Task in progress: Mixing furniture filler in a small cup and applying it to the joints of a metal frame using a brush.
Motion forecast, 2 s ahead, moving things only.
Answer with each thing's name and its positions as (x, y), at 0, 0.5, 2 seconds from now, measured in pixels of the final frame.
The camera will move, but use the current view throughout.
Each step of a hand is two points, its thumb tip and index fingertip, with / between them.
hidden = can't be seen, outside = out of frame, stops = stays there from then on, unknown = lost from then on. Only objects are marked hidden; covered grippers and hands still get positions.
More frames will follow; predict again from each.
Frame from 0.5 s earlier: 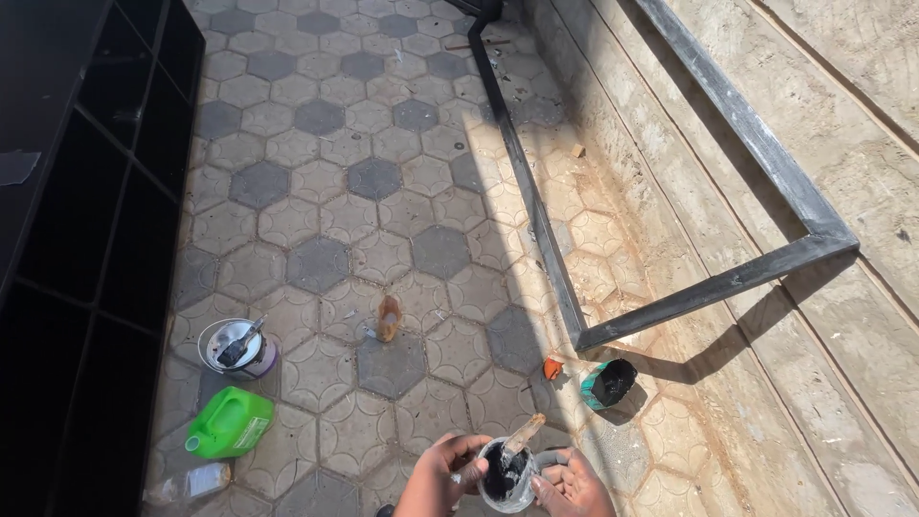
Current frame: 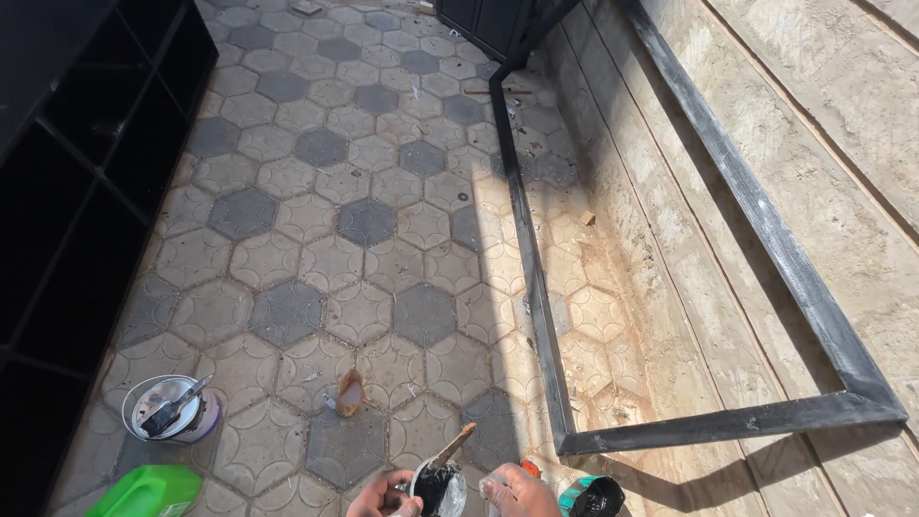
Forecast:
right hand: (481, 473)/(485, 495) (364, 395)/(363, 392) (456, 437)/(455, 442)

